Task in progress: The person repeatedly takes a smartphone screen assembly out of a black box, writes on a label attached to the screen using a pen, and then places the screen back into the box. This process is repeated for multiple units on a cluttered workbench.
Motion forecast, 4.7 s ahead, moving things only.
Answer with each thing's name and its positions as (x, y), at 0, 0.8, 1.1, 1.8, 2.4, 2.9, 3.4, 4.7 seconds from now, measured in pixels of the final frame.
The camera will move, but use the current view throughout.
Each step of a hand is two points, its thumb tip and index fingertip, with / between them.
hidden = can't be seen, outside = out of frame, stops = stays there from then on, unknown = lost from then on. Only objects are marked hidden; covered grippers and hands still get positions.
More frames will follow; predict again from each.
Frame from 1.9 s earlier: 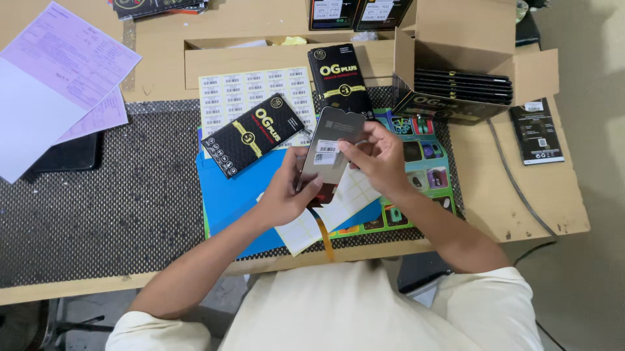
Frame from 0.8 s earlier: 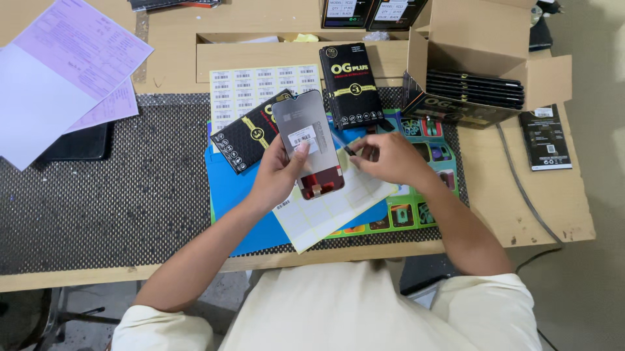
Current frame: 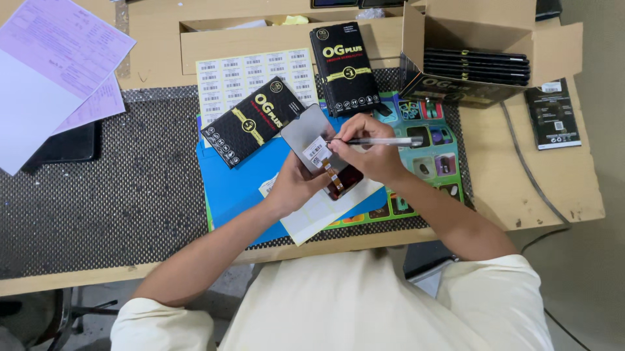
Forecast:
phone screen assembly: (321, 152) (319, 154) (319, 153) (319, 153) (320, 154) (320, 154) (308, 132) (327, 98)
ballpoint pen: (376, 141) (369, 151) (369, 151) (371, 154) (372, 152) (371, 159) (369, 109) hidden
left hand: (329, 172)/(324, 146) (331, 173)/(327, 149) (332, 173)/(329, 152) (332, 173)/(328, 151) (332, 173)/(329, 150) (330, 174)/(328, 150) (315, 147)/(305, 131) (332, 170)/(337, 164)
right hand: (334, 144)/(347, 141) (331, 134)/(345, 149) (332, 133)/(346, 148) (331, 133)/(345, 149) (336, 132)/(348, 148) (335, 134)/(349, 156) (353, 122)/(369, 131) (346, 140)/(337, 134)

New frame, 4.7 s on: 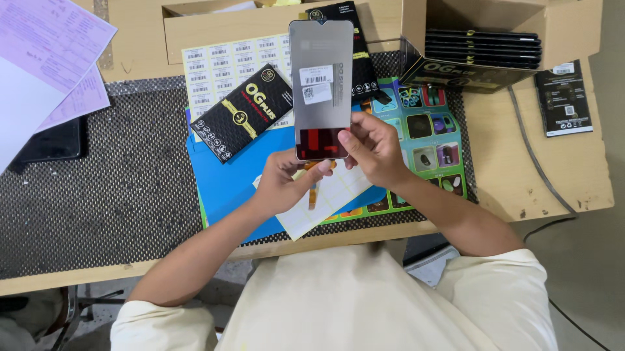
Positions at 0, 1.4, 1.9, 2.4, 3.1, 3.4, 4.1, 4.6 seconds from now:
phone screen assembly: (321, 90) (347, 67) (382, 38) (351, 61) (324, 85) (311, 103) (320, 100) (359, 109)
left hand: (327, 166)/(333, 159) (325, 148)/(334, 155) (332, 172)/(330, 140) (328, 186)/(334, 174) (325, 177)/(324, 165) (314, 158)/(329, 158) (314, 161)/(323, 165) (330, 171)/(343, 154)
right hand: (342, 134)/(333, 127) (354, 114)/(350, 102) (387, 79)/(384, 69) (362, 101)/(357, 91) (342, 123)/(337, 111) (339, 131)/(329, 123) (334, 151)/(330, 121) (364, 97)/(399, 52)

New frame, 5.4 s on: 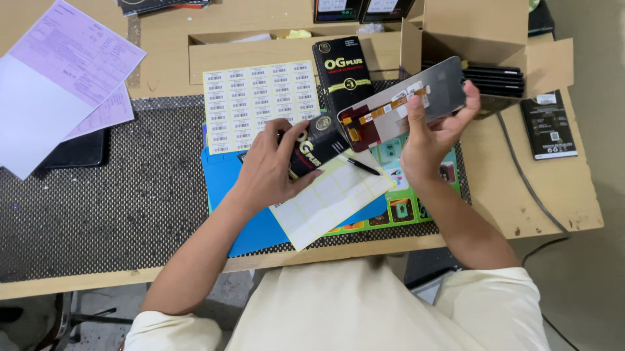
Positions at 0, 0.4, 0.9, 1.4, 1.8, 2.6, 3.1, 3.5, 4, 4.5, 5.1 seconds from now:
phone screen assembly: (402, 104) (387, 111) hidden hidden hidden hidden hidden hidden hidden hidden hidden
black OG Plus box: (298, 154) (300, 151) (302, 147) (347, 140) (561, 13) (495, 67) hidden hidden hidden hidden hidden
black OG Plus box: (344, 78) (344, 78) (344, 78) (344, 78) (344, 78) (344, 78) (344, 78) (345, 74) (290, 136) (303, 149) (276, 123)
left hand: (315, 174)/(306, 119) (325, 169)/(309, 122) (326, 167)/(306, 122) (319, 144)/(325, 125) (470, 48)/(480, 26) (465, 90)/(471, 75) (277, 117)/(280, 109) (272, 121)/(270, 117) (319, 163)/(273, 100) (319, 167)/(317, 119) (299, 149)/(288, 108)
right hand: (412, 100)/(466, 87) (400, 112)/(449, 95) (331, 160)/(345, 120) (386, 128)/(384, 98) (484, 85)/(491, 86) (499, 90)/(504, 78) (365, 132)/(366, 115) (358, 98)/(379, 86) (309, 195)/(314, 170) (358, 141)/(347, 137) (472, 87)/(443, 96)

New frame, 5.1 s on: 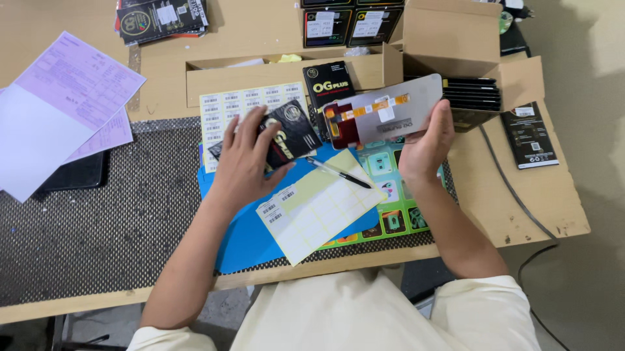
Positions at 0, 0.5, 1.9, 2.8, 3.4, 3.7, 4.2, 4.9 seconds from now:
phone screen assembly: (384, 111) (342, 175) (338, 119) (342, 114) (371, 92) (394, 76) (368, 90) (339, 111)
left hand: (292, 163)/(279, 125) (319, 189)/(331, 160) (313, 184)/(336, 190) (318, 176)/(329, 183) (325, 187)/(334, 174) (327, 193)/(327, 170) (325, 212)/(338, 204) (323, 213)/(327, 205)
right hand: (450, 102)/(424, 111) (369, 132)/(363, 154) (348, 164)/(340, 153) (346, 160)/(339, 150) (369, 135)/(364, 125) (391, 117)/(387, 107) (370, 129)/(367, 119) (347, 154)/(342, 146)

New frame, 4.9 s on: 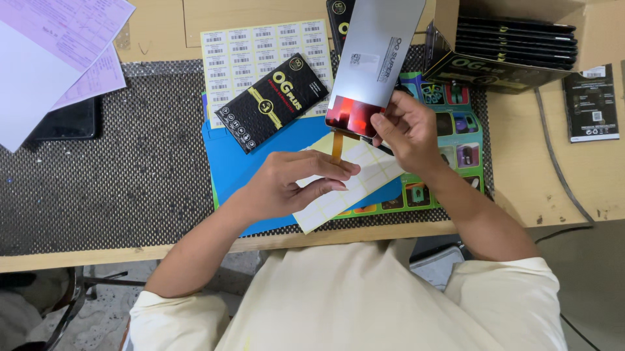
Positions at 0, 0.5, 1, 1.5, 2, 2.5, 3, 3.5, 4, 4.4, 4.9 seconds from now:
phone screen assembly: (374, 60) (351, 86) (329, 135) (360, 94) (329, 81) (349, 93) (344, 86) (347, 70) (349, 83) (338, 72) (327, 64)
clear printed protective film: hidden hidden hidden hidden (329, 81) (348, 93) (340, 116) (363, 149) (353, 146) (344, 144) (349, 113)
left hand: (347, 189)/(353, 181) (343, 151)/(357, 148) (338, 167)/(336, 152) (335, 139)/(345, 128) (284, 116)/(286, 107) (332, 136)/(324, 113) (319, 130)/(312, 106) (314, 135)/(307, 103) (310, 133)/(298, 96) (310, 134)/(294, 93) (306, 125)/(284, 72)
right hand: (375, 115)/(370, 104) (366, 129)/(355, 118) (358, 144)/(336, 151) (348, 157)/(349, 121) (401, 84)/(396, 73) (412, 76)/(413, 71) (376, 146)/(379, 145) (439, 134)/(442, 135) (429, 122)/(430, 121) (415, 142)/(420, 136) (422, 110)/(432, 115)

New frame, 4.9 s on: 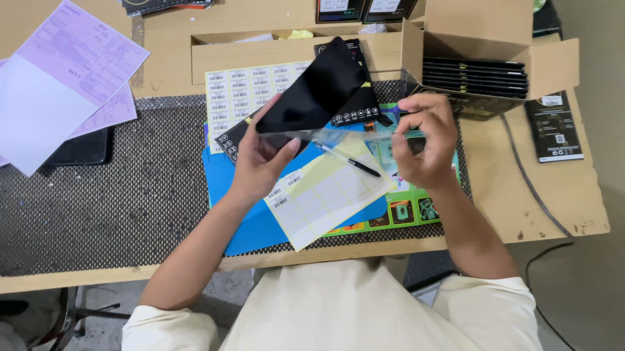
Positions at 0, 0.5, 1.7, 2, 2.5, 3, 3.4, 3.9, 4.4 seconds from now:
phone screen assembly: (312, 96) (340, 158) (335, 135) (333, 132) (334, 120) (334, 116) (339, 124) (340, 122) (336, 142)
clear printed protective film: (332, 136) (346, 149) (346, 135) (341, 131) (334, 120) (334, 116) (339, 124) (340, 122) (336, 142)
left hand: (295, 147)/(275, 102) (315, 160)/(327, 140) (288, 142)/(305, 139) (285, 139)/(302, 132) (292, 142)/(306, 122) (295, 148)/(306, 123) (297, 151)/(311, 128) (305, 156)/(313, 134) (325, 164)/(320, 147)
right hand: (393, 131)/(403, 135) (395, 116)/(395, 128) (407, 120)/(408, 129) (398, 111)/(400, 119) (337, 173)/(323, 152) (340, 156)/(329, 127) (379, 111)/(377, 81) (364, 132)/(348, 125) (342, 153)/(338, 150)

